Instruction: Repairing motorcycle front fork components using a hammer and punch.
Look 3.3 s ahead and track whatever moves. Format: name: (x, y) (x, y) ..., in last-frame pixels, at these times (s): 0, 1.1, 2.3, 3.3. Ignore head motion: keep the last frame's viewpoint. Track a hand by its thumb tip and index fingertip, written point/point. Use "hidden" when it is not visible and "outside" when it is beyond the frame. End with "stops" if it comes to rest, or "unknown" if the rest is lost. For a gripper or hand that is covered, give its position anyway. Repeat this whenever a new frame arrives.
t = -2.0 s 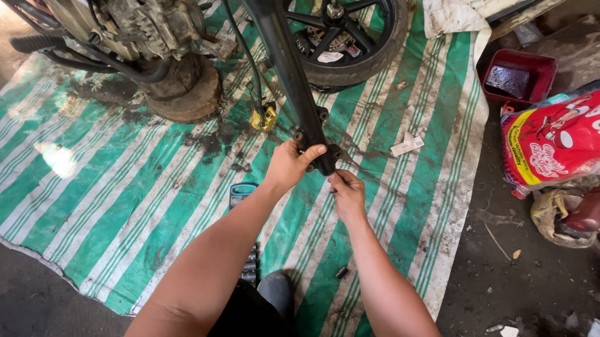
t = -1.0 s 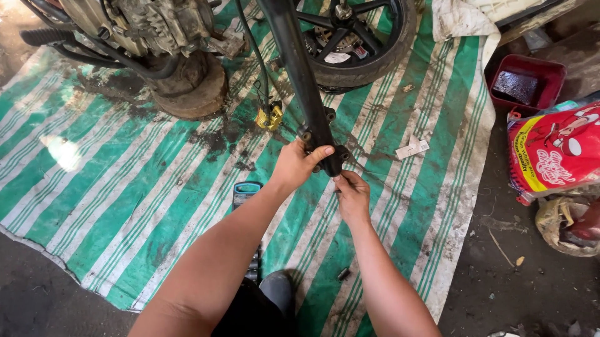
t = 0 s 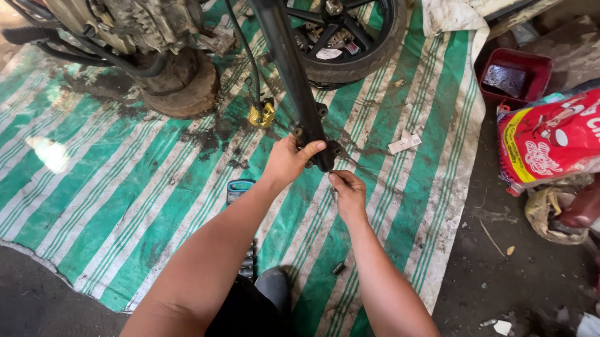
black L-shaped hex key: (333, 188) (355, 184) (333, 192) (380, 179)
left hand: (325, 146)/(312, 147) (324, 147)/(314, 151) (327, 149)/(316, 153) (330, 203)/(295, 198)
right hand: (329, 173)/(331, 171) (371, 175)/(361, 175) (331, 175)/(330, 173) (379, 186)/(381, 180)

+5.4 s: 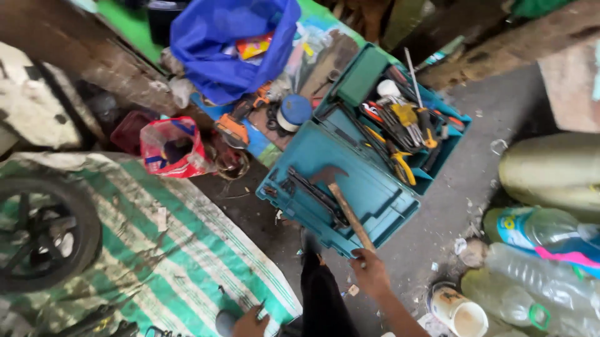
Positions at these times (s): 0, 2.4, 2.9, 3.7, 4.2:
yellowish plastic jar of sockets: hidden hidden (218, 164) (335, 106) (343, 106)
round yellowish jar lid: hidden hidden (209, 167) (333, 97) (344, 98)

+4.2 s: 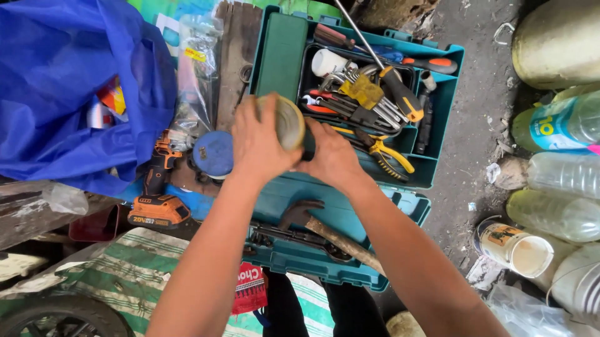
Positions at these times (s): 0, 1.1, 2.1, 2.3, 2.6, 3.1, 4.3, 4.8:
yellowish plastic jar of sockets: (285, 128) (272, 132) (267, 128) (273, 127) (267, 127) (266, 130) (277, 138) (277, 138)
round yellowish jar lid: (279, 122) (266, 129) (278, 206) stops
piece of 3M sandpaper: hidden hidden (271, 128) (271, 128) (270, 126) (198, 108) (227, 94) (227, 94)
rusty flat wrench: hidden hidden hidden hidden hidden hidden (281, 129) (246, 144)
left hand: (299, 152)/(271, 95) (275, 165)/(251, 85) (283, 211)/(257, 189) (292, 148)/(271, 132) (280, 139)/(262, 127) (185, 113)/(184, 114) (263, 138)/(252, 122) (287, 133)/(278, 124)
right hand: (294, 167)/(306, 119) (276, 163)/(291, 115) (270, 157)/(293, 111) (284, 147)/(295, 113) (277, 146)/(288, 112) (270, 157)/(291, 113) (312, 166)/(322, 148) (311, 165)/(324, 157)

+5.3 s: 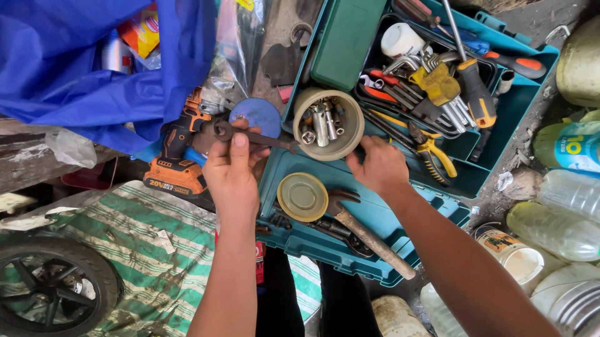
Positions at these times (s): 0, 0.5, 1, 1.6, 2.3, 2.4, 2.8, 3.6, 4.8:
red pet food bag: (259, 260) (259, 260) (259, 260) (259, 260) (259, 260) (259, 260) (259, 260) (259, 260) (231, 226)
rusty flat wrench: (253, 138) (332, 111) stops
left hand: (240, 136)/(245, 125) (315, 118)/(295, 93) (325, 148)/(322, 143) (316, 170)/(310, 170) (324, 172)/(308, 155) (324, 176)/(310, 158) (325, 170)/(311, 156) (325, 220)/(310, 203) (212, 265)/(207, 288)

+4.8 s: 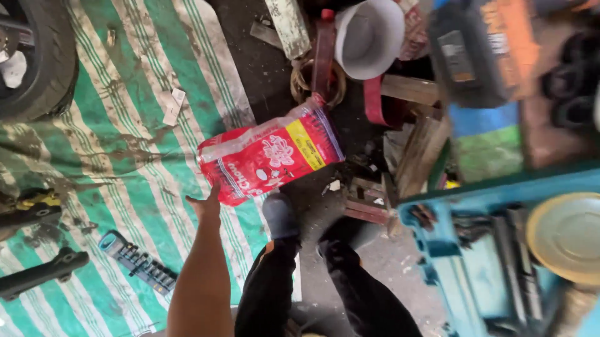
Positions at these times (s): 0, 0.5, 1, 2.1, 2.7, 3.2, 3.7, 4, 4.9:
red pet food bag: (270, 157) (258, 144) outside (242, 4) stops
claw hammer with wooden handle: (577, 309) (577, 309) (577, 309) (577, 309) (577, 309) (577, 309) (577, 309) (577, 309) (525, 296)
left hand: (222, 180)/(186, 197) (252, 142)/(233, 160) (310, 65)/(312, 47) outside outside outside outside outside outside

